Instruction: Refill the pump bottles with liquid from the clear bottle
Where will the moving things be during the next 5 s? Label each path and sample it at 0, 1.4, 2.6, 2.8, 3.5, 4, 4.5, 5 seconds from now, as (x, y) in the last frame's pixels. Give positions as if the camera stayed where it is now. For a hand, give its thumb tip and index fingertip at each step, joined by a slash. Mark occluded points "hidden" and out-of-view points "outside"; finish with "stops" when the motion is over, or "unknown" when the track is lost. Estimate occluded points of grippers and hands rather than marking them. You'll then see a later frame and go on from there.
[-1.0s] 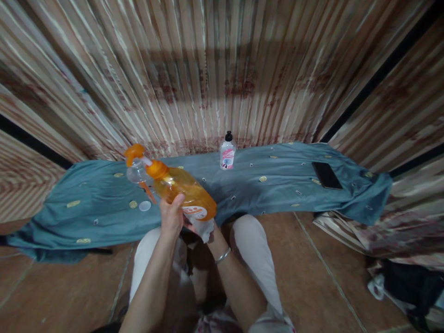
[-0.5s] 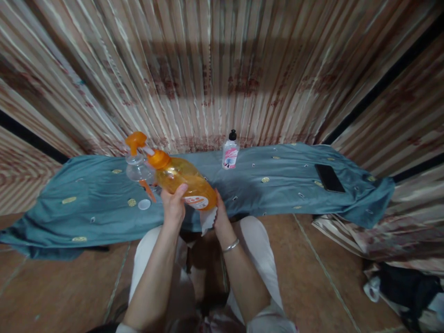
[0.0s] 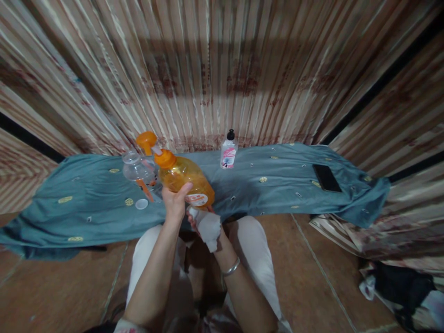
orange pump bottle: (185, 179) hidden (224, 157) stops
crumpled white tissue: (208, 228) (233, 182) (218, 209) (215, 209) (211, 203) stops
white bottle cap: (142, 203) (142, 203) (142, 203) (142, 203) (142, 203) (140, 210) (166, 215) (176, 196)
right hand: (204, 201)/(197, 197) (237, 164)/(239, 161) (220, 179)/(211, 188) (208, 183)/(206, 192) (204, 192)/(206, 185) (188, 198)/(191, 189) (170, 206)/(164, 217) (181, 193)/(177, 194)

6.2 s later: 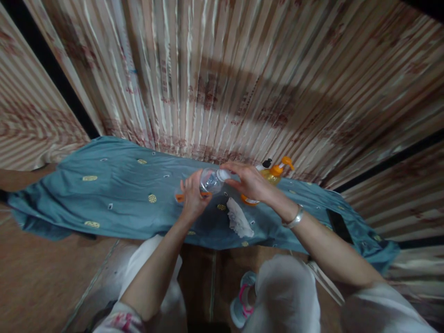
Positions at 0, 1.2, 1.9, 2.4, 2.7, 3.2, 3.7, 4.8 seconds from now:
white bottle cap: (223, 175) (228, 178) (228, 180) (229, 181) (227, 182) (228, 183) (228, 180) (197, 161)
left hand: (208, 193)/(201, 171) (209, 193)/(206, 173) (208, 194)/(207, 174) (208, 195)/(207, 174) (207, 196)/(207, 176) (208, 197)/(206, 177) (213, 194)/(206, 175) (208, 184)/(186, 168)
right hand: (227, 181)/(217, 172) (228, 185)/(226, 168) (226, 181)/(231, 184) (226, 186)/(225, 175) (226, 185)/(227, 182) (222, 183)/(228, 187) (223, 182)/(227, 180) (227, 197)/(228, 189)

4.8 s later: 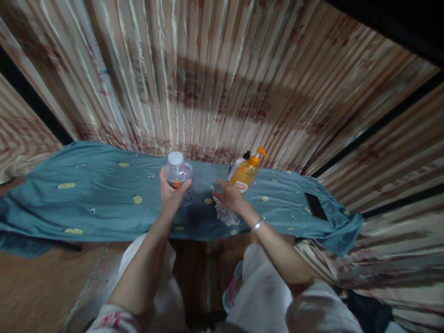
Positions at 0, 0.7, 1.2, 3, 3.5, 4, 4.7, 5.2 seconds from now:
crumpled white tissue: (225, 214) (198, 195) (207, 203) (207, 210) (214, 208) stops
clear plastic bottle with orange label: (179, 179) (186, 181) (189, 183) (175, 172) stops
left hand: (190, 180)/(168, 167) (194, 181)/(177, 169) (194, 180)/(180, 166) (189, 177)/(160, 161) (187, 181)/(148, 171) (236, 243)/(215, 222) (224, 239)/(214, 233) (213, 256)/(207, 254)
right hand: (210, 191)/(212, 183) (200, 178)/(193, 174) (201, 183)/(197, 183) (206, 205)/(211, 191) (216, 213)/(220, 199) (244, 223)/(223, 229) (303, 204)/(307, 201) (309, 206)/(321, 208)

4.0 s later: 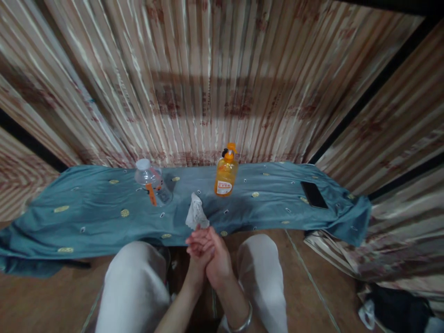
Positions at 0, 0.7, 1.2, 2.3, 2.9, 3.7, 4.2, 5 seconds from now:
black smartphone: (314, 194) (314, 194) (311, 192) hidden (171, 278) (181, 272) stops
left hand: (214, 246)/(199, 226) (205, 243)/(201, 237) (199, 261)/(196, 259) (222, 271)/(225, 256) (153, 280)/(189, 262) (162, 268)/(187, 253) stops
right hand: (212, 225)/(193, 234) (292, 195)/(299, 191) (306, 197)/(320, 197) unknown

